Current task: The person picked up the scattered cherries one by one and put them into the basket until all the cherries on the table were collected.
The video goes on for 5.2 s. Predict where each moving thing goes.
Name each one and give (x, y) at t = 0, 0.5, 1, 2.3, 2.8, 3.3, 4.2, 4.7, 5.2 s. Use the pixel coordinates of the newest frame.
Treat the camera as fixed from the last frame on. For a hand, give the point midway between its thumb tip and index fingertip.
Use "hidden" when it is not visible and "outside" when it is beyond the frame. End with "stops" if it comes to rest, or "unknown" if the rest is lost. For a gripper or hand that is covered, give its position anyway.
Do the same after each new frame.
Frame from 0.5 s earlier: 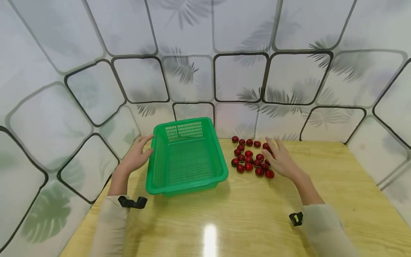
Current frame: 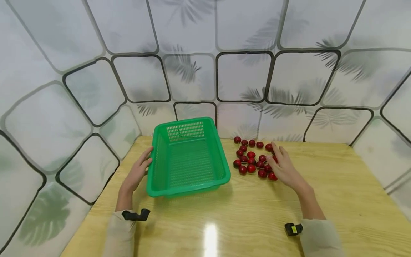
red cherry: (272, 176) (272, 176) (272, 176) (272, 176) (271, 175) (274, 171) (234, 155) (211, 167) (207, 178)
right hand: (270, 149) (275, 155) (275, 181) (271, 189) (276, 189) (280, 182) (244, 164) (221, 168) (213, 173)

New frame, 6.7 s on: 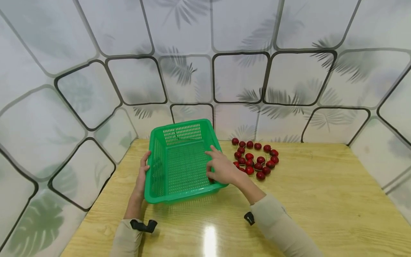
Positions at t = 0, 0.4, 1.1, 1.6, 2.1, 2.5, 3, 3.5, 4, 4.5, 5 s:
red cherry: (266, 171) (266, 171) (266, 171) (266, 171) hidden hidden hidden hidden hidden (238, 155) (216, 160)
right hand: (207, 175) (219, 159) (261, 163) (268, 171) (256, 169) (254, 169) (255, 172) (257, 174) (259, 166) (241, 152) (218, 160)

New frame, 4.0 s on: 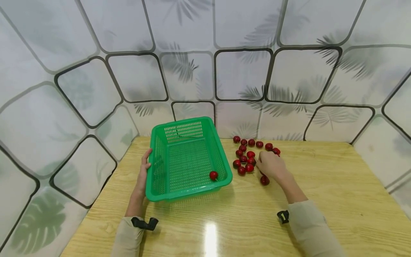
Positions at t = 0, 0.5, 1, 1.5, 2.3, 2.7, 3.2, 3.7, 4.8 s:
red cherry: hidden (240, 154) (218, 158) (204, 177) (204, 182) (203, 183) (199, 185) stops
right hand: (261, 164) (242, 151) (220, 159) (204, 172) (202, 179) (201, 177) (199, 174) (196, 170) (251, 158)

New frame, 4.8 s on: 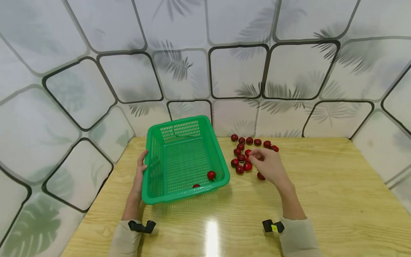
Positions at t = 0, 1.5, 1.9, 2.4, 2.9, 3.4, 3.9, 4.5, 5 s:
red cherry: (261, 176) (260, 174) (259, 171) (259, 165) (257, 162) (249, 152) (219, 157) (196, 166) (196, 177)
right hand: (249, 157) (268, 174) (269, 176) (269, 174) (266, 170) (259, 162) (231, 164) (208, 168) (208, 173)

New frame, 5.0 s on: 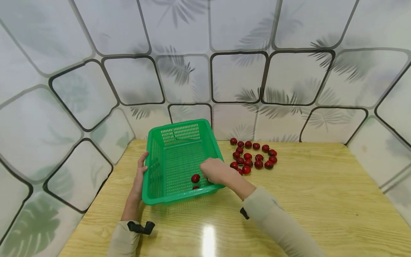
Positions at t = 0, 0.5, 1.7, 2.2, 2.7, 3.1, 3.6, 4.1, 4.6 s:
red cherry: (268, 164) (268, 164) (268, 164) (268, 164) (268, 164) (261, 157) (237, 146) (203, 167) (195, 183)
right hand: (207, 174) (207, 176) (215, 147) (263, 151) (264, 154) (262, 149) (239, 140) (205, 161) (197, 177)

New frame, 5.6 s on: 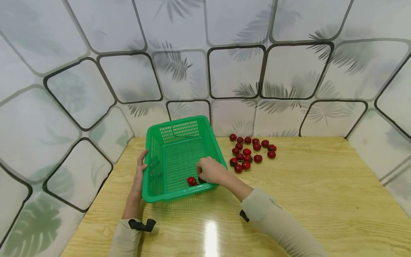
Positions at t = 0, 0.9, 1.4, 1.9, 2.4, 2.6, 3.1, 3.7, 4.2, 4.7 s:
red cherry: (257, 146) (257, 146) (257, 146) (257, 146) (253, 145) (251, 141) (227, 141) (193, 168) (191, 174) (196, 175)
right hand: (200, 176) (254, 136) (263, 138) (261, 142) (263, 142) (262, 138) (240, 138) (207, 160) (204, 166) (206, 169)

